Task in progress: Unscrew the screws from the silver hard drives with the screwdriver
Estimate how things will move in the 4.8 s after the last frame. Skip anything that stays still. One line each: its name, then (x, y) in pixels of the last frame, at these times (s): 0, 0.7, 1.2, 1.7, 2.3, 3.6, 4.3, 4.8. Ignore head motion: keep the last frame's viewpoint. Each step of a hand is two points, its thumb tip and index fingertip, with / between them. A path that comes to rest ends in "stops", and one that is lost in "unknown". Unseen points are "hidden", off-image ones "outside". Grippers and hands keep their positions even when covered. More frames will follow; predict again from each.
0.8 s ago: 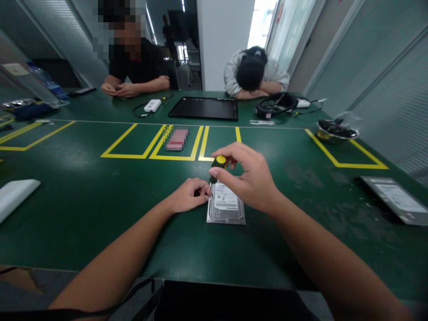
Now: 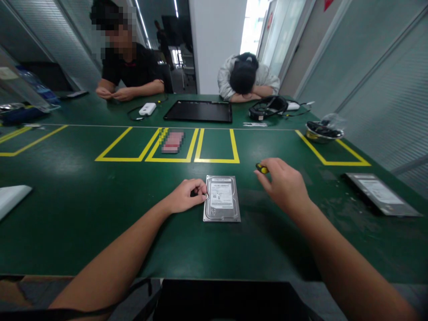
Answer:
black and yellow screwdriver: (261, 168) (260, 179) (260, 176) (261, 177) (258, 175) (261, 179) stops
left hand: (206, 198)/(205, 196) (205, 182)/(204, 187) (219, 180)/(206, 171) (222, 187)/(208, 171) (219, 186)/(206, 170) stops
right hand: (258, 172)/(260, 169) (259, 184)/(261, 179) (259, 184)/(260, 177) (260, 183)/(262, 175) (262, 183)/(264, 176) (330, 179)/(325, 179) (335, 188)/(328, 188) (336, 183)/(331, 184)

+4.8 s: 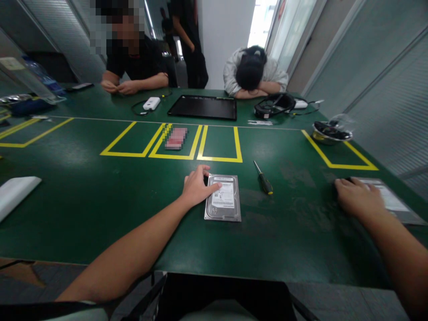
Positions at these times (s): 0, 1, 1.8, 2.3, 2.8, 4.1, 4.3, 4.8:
left hand: (219, 184)/(209, 169) (219, 184)/(209, 169) (220, 184)/(209, 169) (221, 186)/(210, 168) (219, 185)/(209, 167) (215, 182)/(207, 166) (211, 172)/(210, 169) (229, 195)/(233, 193)
right hand: (340, 187)/(334, 188) (350, 190)/(348, 197) (312, 171)/(311, 174) (251, 181)/(248, 186) (239, 189)/(232, 191) (237, 189)/(234, 193) (238, 187)/(235, 193) (234, 191)/(231, 197)

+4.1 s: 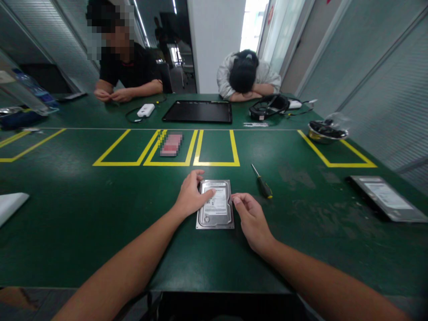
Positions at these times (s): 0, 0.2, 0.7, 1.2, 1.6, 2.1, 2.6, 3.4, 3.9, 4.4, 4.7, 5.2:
left hand: (212, 189)/(203, 173) (207, 180)/(206, 176) (227, 204)/(231, 201) (228, 204)/(230, 203) (228, 204)/(230, 203) (229, 205)/(229, 202) (230, 204)/(230, 201) (227, 204)/(228, 202) (230, 204)/(229, 201) stops
right hand: (234, 196)/(232, 201) (235, 194)/(233, 200) (231, 199)/(228, 205) (231, 201)/(233, 208) (231, 201)/(234, 208) (232, 201)/(232, 208) (232, 200)/(233, 208) (233, 201)/(233, 207) (232, 199)/(234, 208) (232, 199)/(233, 206) (234, 199)/(235, 206) (240, 191)/(240, 198)

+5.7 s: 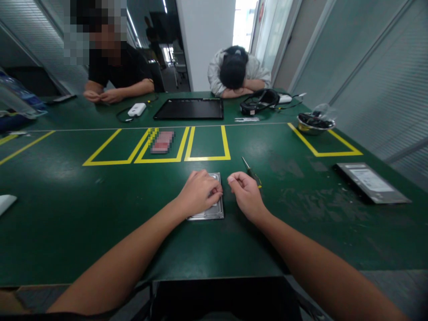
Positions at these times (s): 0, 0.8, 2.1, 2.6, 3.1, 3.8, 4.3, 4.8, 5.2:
black and yellow screwdriver: (252, 174) (252, 174) (248, 170) (256, 158) (246, 167) (238, 171) (230, 172) (216, 174) (214, 171)
left hand: (221, 194)/(219, 195) (219, 192)/(217, 195) (213, 196)/(213, 195) stops
right hand: (229, 177)/(229, 183) (229, 177)/(229, 183) (249, 177)/(251, 173) (255, 158)/(265, 149) (245, 170)/(259, 151) (237, 175)/(248, 157) (231, 177)/(234, 161) (216, 174)/(217, 166) (211, 167)/(213, 161)

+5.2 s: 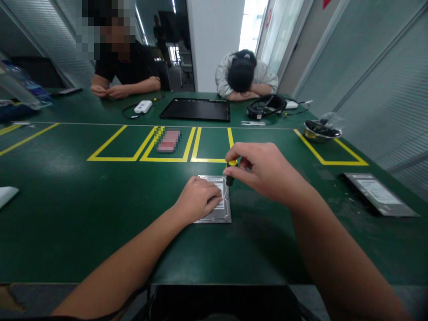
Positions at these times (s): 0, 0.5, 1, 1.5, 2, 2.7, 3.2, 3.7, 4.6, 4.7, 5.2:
black and yellow screwdriver: (230, 176) (238, 176) (238, 175) (235, 175) (236, 174) (237, 174) (236, 174) (238, 173) stops
left hand: (221, 199)/(220, 199) (222, 198)/(220, 198) (222, 198)/(220, 199) (222, 198)/(221, 198) (222, 198)/(220, 198) (222, 198)/(220, 198) (222, 199)/(220, 199) (224, 197)/(227, 194) stops
right hand: (228, 171)/(229, 165) (240, 171)/(237, 171) (240, 170)/(239, 166) (235, 170)/(235, 166) (241, 168)/(233, 164) (247, 167)/(233, 165) (243, 167)/(235, 166) (246, 165)/(236, 166) (245, 166)/(236, 172) stops

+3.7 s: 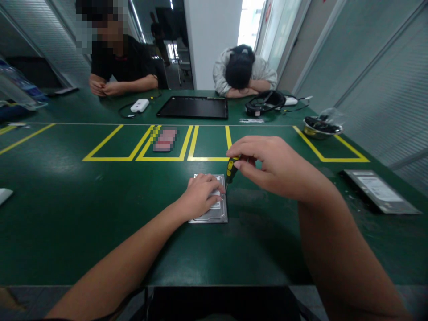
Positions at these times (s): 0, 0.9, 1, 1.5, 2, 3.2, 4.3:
right hand: (239, 163)/(230, 165) (237, 164)/(229, 171) (238, 167)/(230, 171) (239, 166)/(229, 169) (236, 172)/(229, 172) (241, 168)/(228, 166) (241, 167)/(232, 165)

